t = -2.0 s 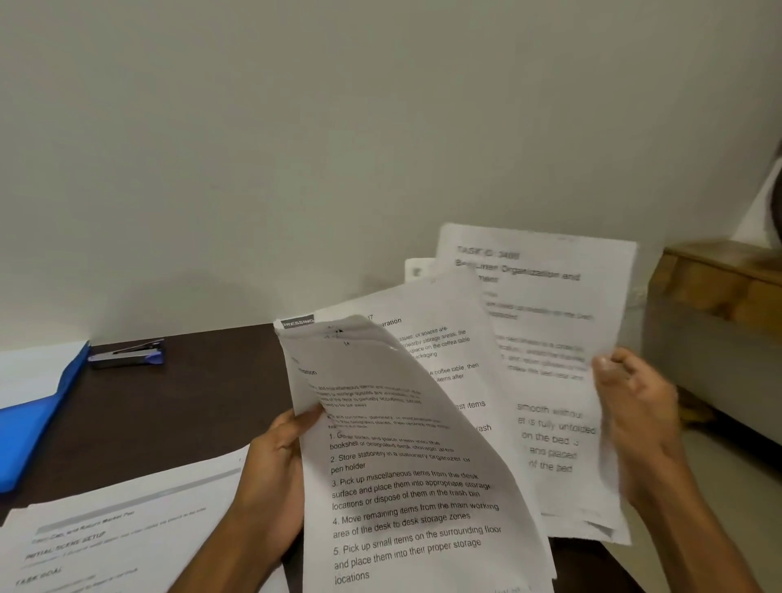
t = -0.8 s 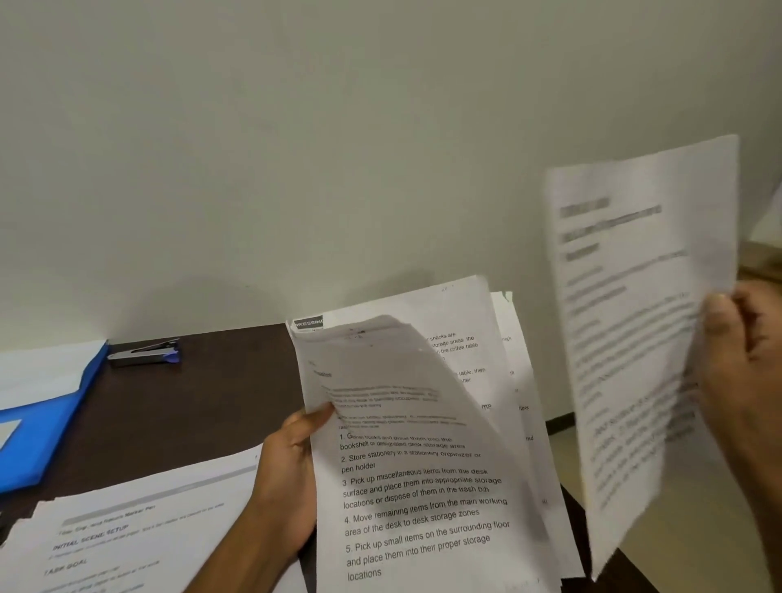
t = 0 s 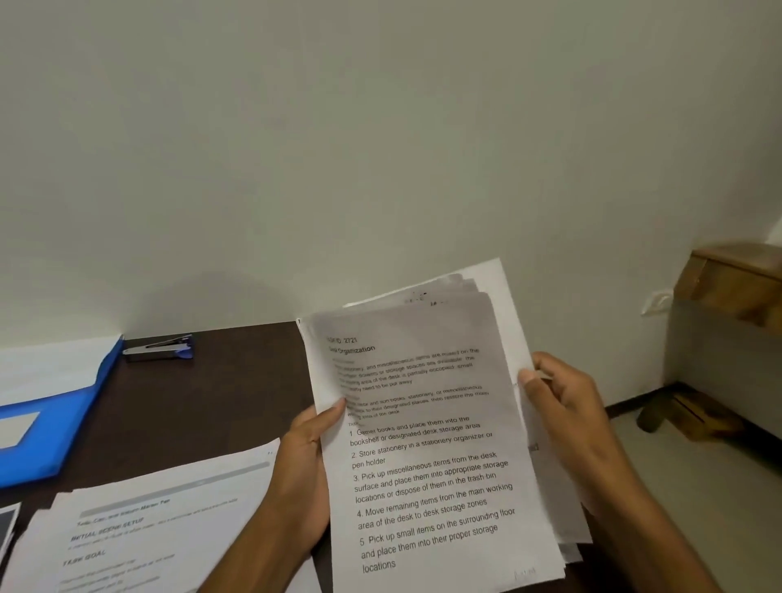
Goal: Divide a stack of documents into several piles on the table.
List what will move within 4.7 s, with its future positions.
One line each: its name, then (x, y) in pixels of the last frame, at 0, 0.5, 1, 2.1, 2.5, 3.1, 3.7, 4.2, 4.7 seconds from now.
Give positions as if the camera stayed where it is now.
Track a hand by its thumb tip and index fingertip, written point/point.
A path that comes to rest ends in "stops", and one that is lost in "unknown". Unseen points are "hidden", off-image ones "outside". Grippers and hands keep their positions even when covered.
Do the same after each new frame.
stack of printed task sheets: (434, 440) (423, 434) (419, 436) (424, 435) (389, 442) (419, 447) (418, 445) (420, 439) (416, 438)
left hand: (346, 407)/(366, 394) (350, 403)/(367, 382) (353, 402)/(371, 387) (344, 405)/(362, 388) (333, 404)/(351, 391) (336, 404)/(363, 392) (328, 407)/(350, 396) (320, 410)/(337, 406) (324, 407)/(348, 417)
right hand: (526, 368)/(505, 377) (516, 388)/(488, 411) (497, 401)/(480, 396) (501, 417)/(510, 392) (561, 400)/(554, 395) (748, 367)/(744, 349) (488, 394)/(486, 399) (490, 398)/(487, 390) (469, 443)/(474, 441)

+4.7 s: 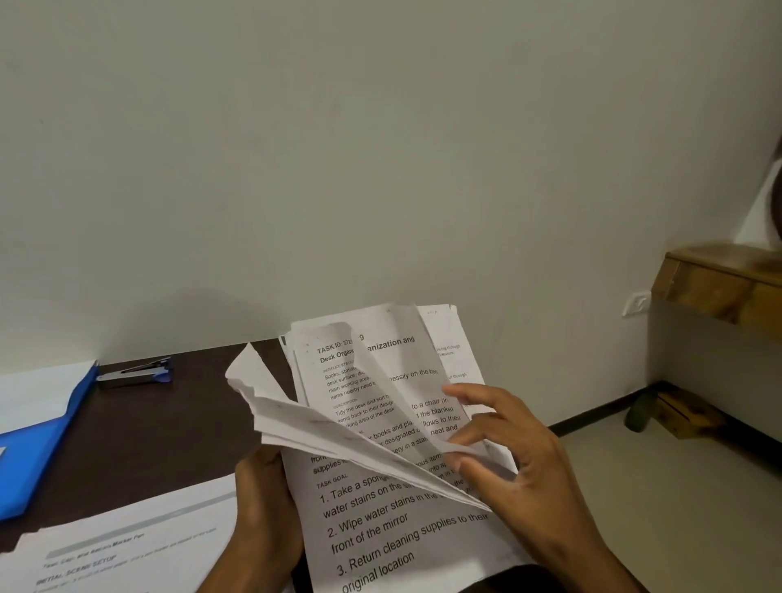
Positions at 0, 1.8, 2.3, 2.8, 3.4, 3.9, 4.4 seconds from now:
stack of printed task sheets: (397, 455) (434, 433) (406, 455) (391, 450) (391, 445) (393, 436) (391, 438)
left hand: (305, 427)/(328, 437) (327, 421)/(344, 402) (345, 422)/(299, 362) (330, 419)/(348, 406) (317, 426)/(329, 404) stops
right hand: (450, 457)/(453, 456) (551, 401)/(540, 375) (466, 421)/(465, 405) (439, 420)/(444, 401) (476, 402)/(481, 383) (457, 392)/(460, 366) (495, 391)/(485, 381)

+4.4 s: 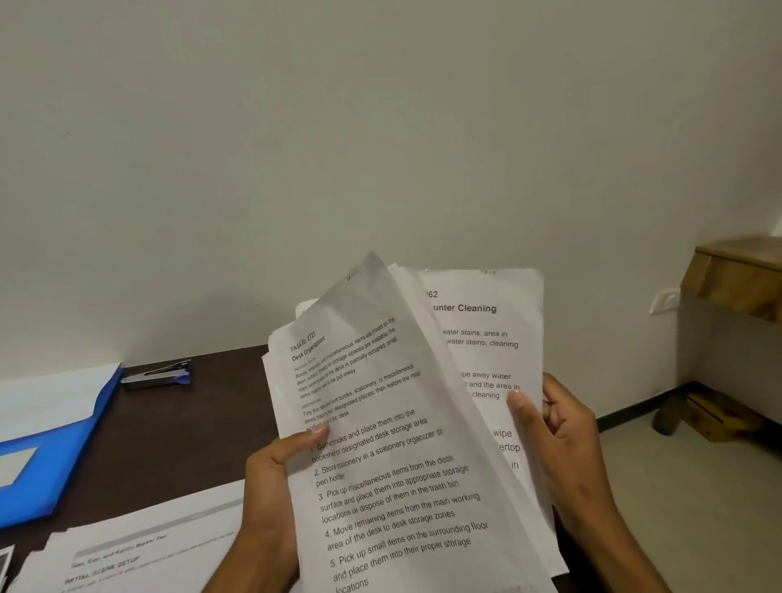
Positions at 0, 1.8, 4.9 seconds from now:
stack of printed task sheets: (409, 443) (412, 457) (397, 456)
left hand: (334, 436)/(348, 406) (330, 437)/(349, 426) (328, 432)/(349, 424)
right hand: (517, 395)/(506, 384) (525, 414)/(504, 408) (587, 369)/(567, 350)

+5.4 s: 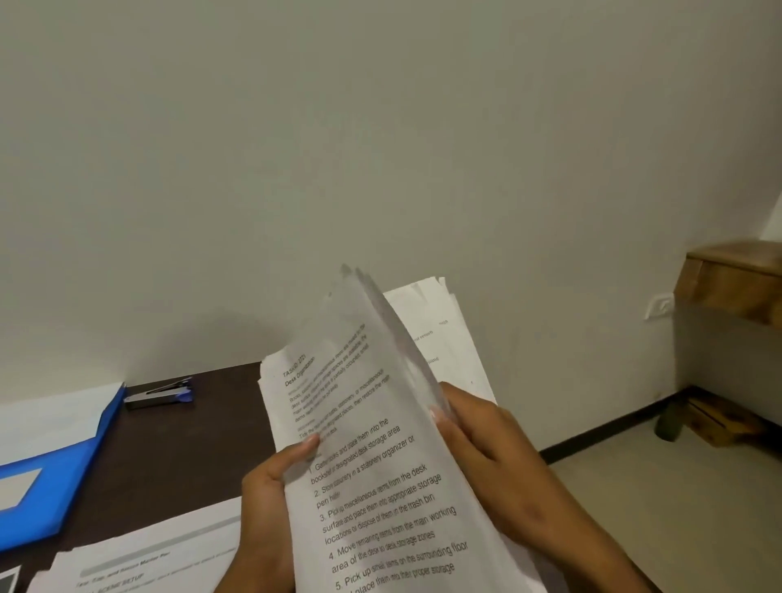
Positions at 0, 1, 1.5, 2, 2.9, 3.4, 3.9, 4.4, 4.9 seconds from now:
stack of printed task sheets: (391, 459) (395, 457) (395, 457) (398, 449) (397, 456) (405, 451) (398, 453) (415, 449) (415, 444)
left hand: (326, 443)/(339, 424) (313, 445)/(332, 422) (314, 446)/(327, 421) (318, 441)/(331, 426) (314, 444)/(328, 417) (319, 443)/(333, 417) (315, 449)/(328, 421) (317, 443)/(333, 433) (320, 439)/(331, 442)
right hand: (429, 407)/(425, 443) (468, 414)/(476, 375) (563, 368)/(546, 365) (683, 399)/(668, 397) (495, 382)/(480, 410) (524, 386)/(504, 379) (692, 382)/(657, 389) (562, 370)/(530, 371) (543, 370)/(511, 376)

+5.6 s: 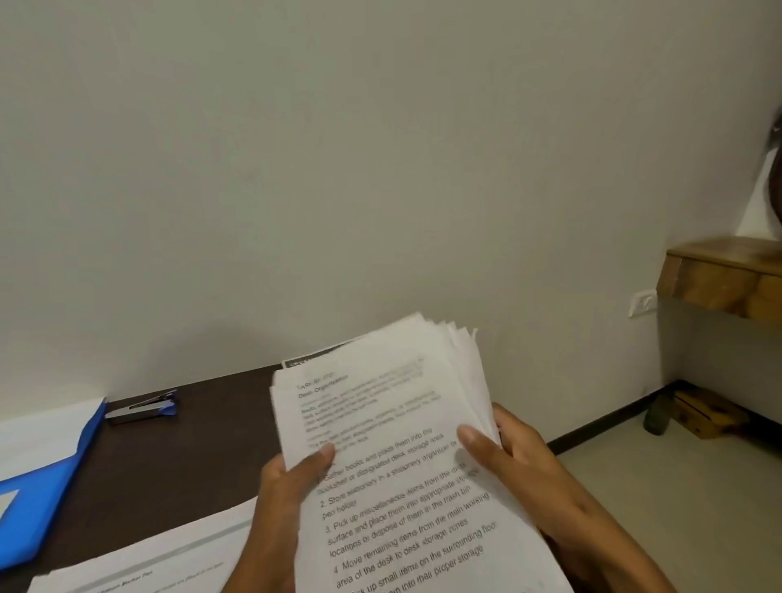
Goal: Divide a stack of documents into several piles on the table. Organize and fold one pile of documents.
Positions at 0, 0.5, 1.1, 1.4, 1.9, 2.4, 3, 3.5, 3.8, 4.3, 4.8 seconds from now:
stack of printed task sheets: (401, 471) (415, 395) (459, 465) (471, 451) (468, 573) (459, 576) (459, 577) (449, 576) (449, 575) (450, 578) (453, 584)
left hand: (338, 453)/(343, 436) (329, 362)/(310, 320) (414, 521)/(419, 473) (413, 525)/(405, 499) (330, 465)/(337, 438) (334, 441)/(341, 463) (331, 457)/(345, 460) (331, 459)/(340, 457) (329, 461)/(340, 458) (328, 462)/(339, 453) (328, 465)/(341, 449)
right hand: (462, 416)/(449, 410) (505, 405)/(499, 369) (549, 472)/(541, 440) (546, 478)/(529, 469) (517, 519)/(511, 516) (493, 494)/(530, 538) (465, 423)/(461, 426) (452, 433)/(459, 421) (455, 430)/(462, 426) (458, 432)/(461, 428) (449, 472)/(439, 466)

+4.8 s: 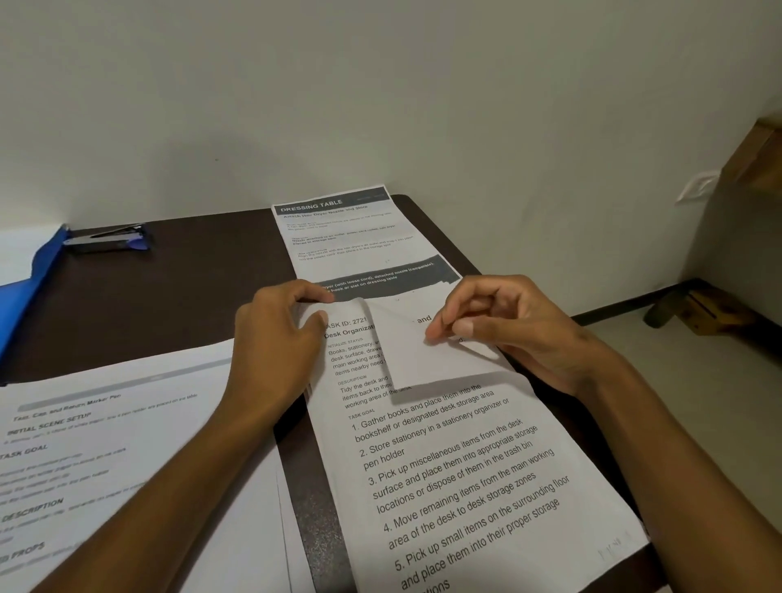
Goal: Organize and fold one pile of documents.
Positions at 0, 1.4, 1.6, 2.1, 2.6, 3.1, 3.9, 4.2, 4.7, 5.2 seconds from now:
left hand: (318, 312)/(334, 296) (367, 354)/(376, 318) (365, 351)/(379, 311) (371, 334)/(372, 292) (359, 342)/(364, 327) (359, 344)/(366, 328) (367, 336)/(373, 316) (369, 339)/(370, 324) (366, 341)/(367, 320) (370, 336)/(367, 303)
right hand: (457, 329)/(447, 322) (459, 308)/(459, 286) (460, 299)/(466, 294) (470, 330)/(476, 321) (472, 294)/(468, 288) (463, 305)/(468, 293) (465, 313)/(454, 318) (462, 310)/(463, 295) (459, 308)/(468, 306) (464, 294)/(468, 295)

